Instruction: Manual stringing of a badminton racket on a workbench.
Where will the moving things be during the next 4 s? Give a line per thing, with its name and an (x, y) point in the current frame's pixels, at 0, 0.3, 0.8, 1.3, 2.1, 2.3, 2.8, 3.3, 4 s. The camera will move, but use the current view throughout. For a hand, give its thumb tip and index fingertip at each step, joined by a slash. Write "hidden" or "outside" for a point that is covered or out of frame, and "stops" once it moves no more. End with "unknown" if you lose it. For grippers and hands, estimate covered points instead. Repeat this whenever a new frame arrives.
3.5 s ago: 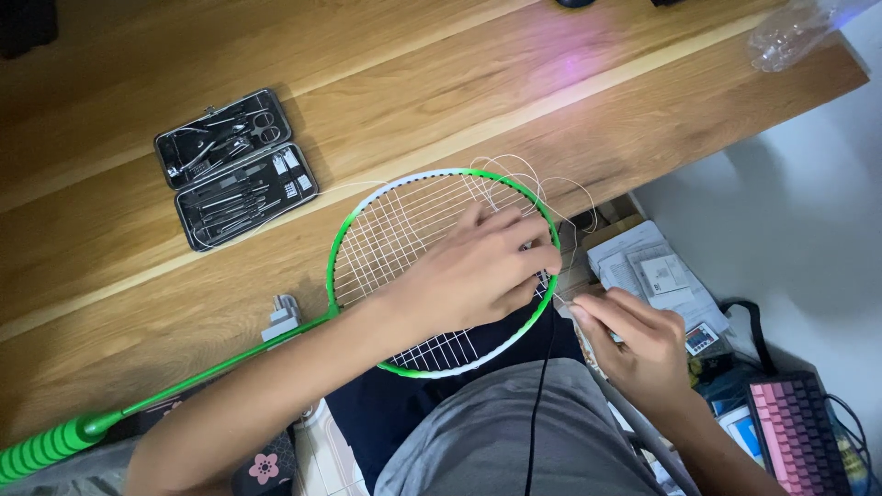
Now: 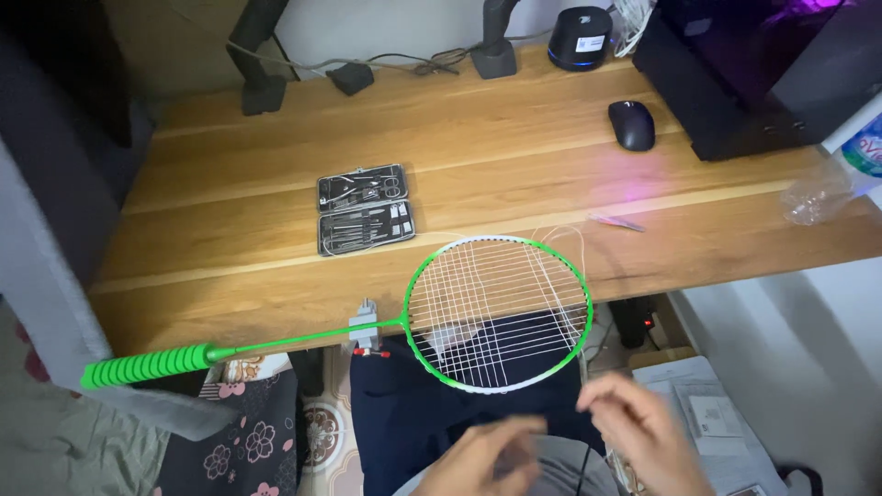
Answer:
white racket string: (583, 375) (574, 403) (593, 399) (529, 421) (514, 410) (601, 382) (577, 358) (581, 360) (582, 384)
left hand: (534, 470)/(545, 429) (549, 406)/(580, 400) (581, 471)/(581, 485) (426, 460)/(436, 469) (417, 405)/(411, 405) (495, 403)/(479, 411) (559, 393)/(561, 370) (563, 374)/(558, 351) (559, 388)/(571, 367)
right hand: (599, 405)/(589, 409) (576, 492)/(575, 492) (580, 443)/(579, 416) (579, 417)/(579, 413) (605, 321)/(599, 309) (588, 293)/(584, 288) (595, 360)/(586, 372) (646, 330)/(636, 355) (637, 376)/(642, 401)

